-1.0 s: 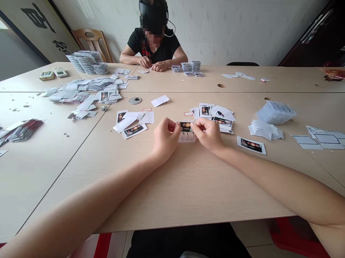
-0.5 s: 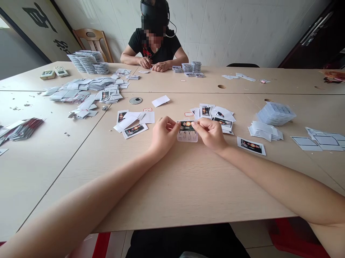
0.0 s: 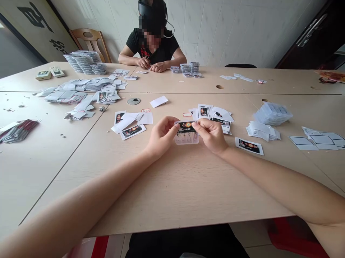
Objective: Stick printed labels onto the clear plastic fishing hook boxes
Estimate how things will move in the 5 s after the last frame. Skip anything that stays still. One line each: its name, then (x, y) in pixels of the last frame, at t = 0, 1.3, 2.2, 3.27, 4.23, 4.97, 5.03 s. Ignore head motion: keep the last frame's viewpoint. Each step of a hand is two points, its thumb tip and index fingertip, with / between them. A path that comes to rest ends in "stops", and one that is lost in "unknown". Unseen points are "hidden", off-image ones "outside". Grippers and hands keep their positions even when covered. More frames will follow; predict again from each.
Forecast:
stack of clear plastic boxes: (274, 111) (274, 111) (274, 111) (273, 110) (282, 104) (275, 110) (275, 110)
left hand: (182, 125)/(180, 125) (187, 129)/(188, 132) stops
right hand: (194, 124)/(209, 134) (193, 129)/(206, 132) (190, 134)/(197, 129) (261, 114)/(281, 104) (269, 111)/(288, 99) (262, 117)/(279, 103) (262, 116)/(279, 104)

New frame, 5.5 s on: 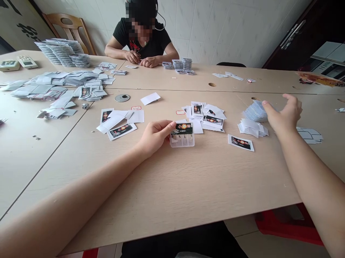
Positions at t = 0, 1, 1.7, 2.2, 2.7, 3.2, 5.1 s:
clear plastic fishing hook box: (182, 135) (182, 136) (182, 136) (182, 135) (182, 135) (182, 134) (188, 139)
black printed label: (182, 128) (182, 129) (182, 128) (183, 128) (182, 128) (182, 128) (188, 133)
stack of clear plastic boxes: (259, 110) (263, 108) (302, 104) hidden hidden hidden hidden
left hand: (177, 123)/(179, 131) (177, 123)/(179, 132) (177, 123)/(179, 132) (178, 122)/(180, 131) (178, 122)/(179, 131) (178, 122)/(181, 130) (187, 136)/(190, 135)
right hand: (261, 108)/(280, 96) (253, 114)/(269, 104) (276, 110)/(297, 104) unknown

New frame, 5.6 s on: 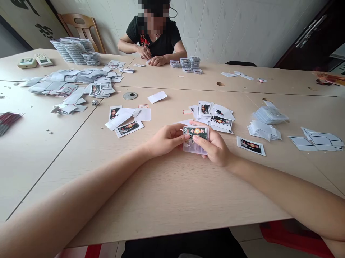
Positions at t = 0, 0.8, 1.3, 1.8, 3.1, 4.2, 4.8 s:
black printed label: (196, 133) (192, 140) (193, 138) hidden (192, 135) (188, 134) (189, 134)
left hand: (194, 137)/(193, 137) (196, 137)/(188, 145) (195, 139)/(190, 144) (188, 141)/(188, 144) (192, 145)/(188, 142) (186, 144)/(186, 146) (186, 143)/(188, 145)
right hand: (193, 137)/(189, 124) (188, 149)/(186, 125) (190, 146)/(187, 123) (190, 143)/(184, 124) (190, 152)/(186, 144) (191, 151)/(185, 128) (195, 148)/(190, 149)

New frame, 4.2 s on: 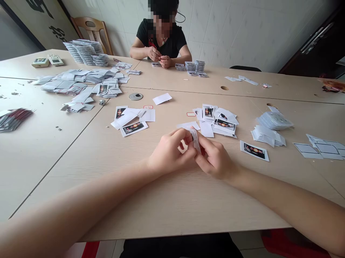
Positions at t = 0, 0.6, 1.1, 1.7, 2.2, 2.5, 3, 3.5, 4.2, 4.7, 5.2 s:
black printed label: (192, 136) (194, 135) (194, 133) (194, 135) hidden hidden hidden hidden (187, 130) stops
left hand: (190, 146)/(190, 147) (190, 144)/(192, 146) (192, 140)/(192, 141) (193, 140)/(186, 146) (192, 138)/(187, 144) (191, 136)/(186, 143) (189, 136)/(185, 143) (190, 136)/(185, 143) (184, 133)/(182, 139) (182, 133)/(181, 139) (184, 131)/(182, 136)
right hand: (195, 153)/(190, 130) (199, 150)/(193, 150) (200, 145)/(194, 146) (197, 144)/(196, 148) (198, 141)/(199, 149) (198, 140)/(200, 148) (198, 138)/(194, 142) (197, 138)/(192, 136) (197, 135)/(193, 136) (198, 135)/(194, 137) (200, 133)/(199, 136)

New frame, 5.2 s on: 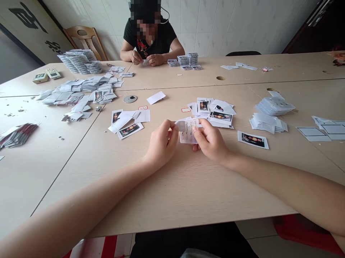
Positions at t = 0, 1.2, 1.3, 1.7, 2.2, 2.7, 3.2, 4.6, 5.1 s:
clear plastic fishing hook box: (189, 131) (191, 129) (191, 129) (191, 128) (192, 127) (193, 127) stops
black printed label: (180, 125) (179, 124) (179, 124) (178, 123) (176, 121) (175, 121) (175, 120) stops
left hand: (177, 129)/(176, 134) (174, 125)/(174, 131) (174, 125)/(174, 131) (173, 123)/(172, 130) (171, 121)/(171, 128) (169, 119)/(168, 127) stops
right hand: (192, 129)/(192, 132) (194, 126)/(192, 126) (194, 126)/(192, 126) (195, 125)/(193, 126) (197, 123)/(195, 126) (197, 122)/(197, 125) (198, 122)/(197, 126) (199, 120)/(194, 124) (198, 119)/(195, 123)

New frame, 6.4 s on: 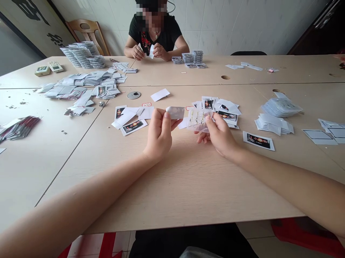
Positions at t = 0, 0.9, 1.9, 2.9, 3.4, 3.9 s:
clear plastic fishing hook box: (200, 120) (189, 129) (187, 130) (191, 131) (188, 135) (188, 130)
black printed label: (175, 113) (185, 121) (192, 125) (192, 123) (195, 124) (201, 122)
left hand: (172, 113)/(170, 120) (182, 122)/(182, 127) (194, 136)/(195, 131) (182, 129)/(183, 126) (185, 132)/(185, 127) (181, 128)/(181, 127)
right hand: (206, 115)/(202, 118) (193, 128)/(192, 127) (197, 130)/(195, 135) (202, 137)/(192, 129) (191, 132)/(192, 126) (200, 122)/(195, 125)

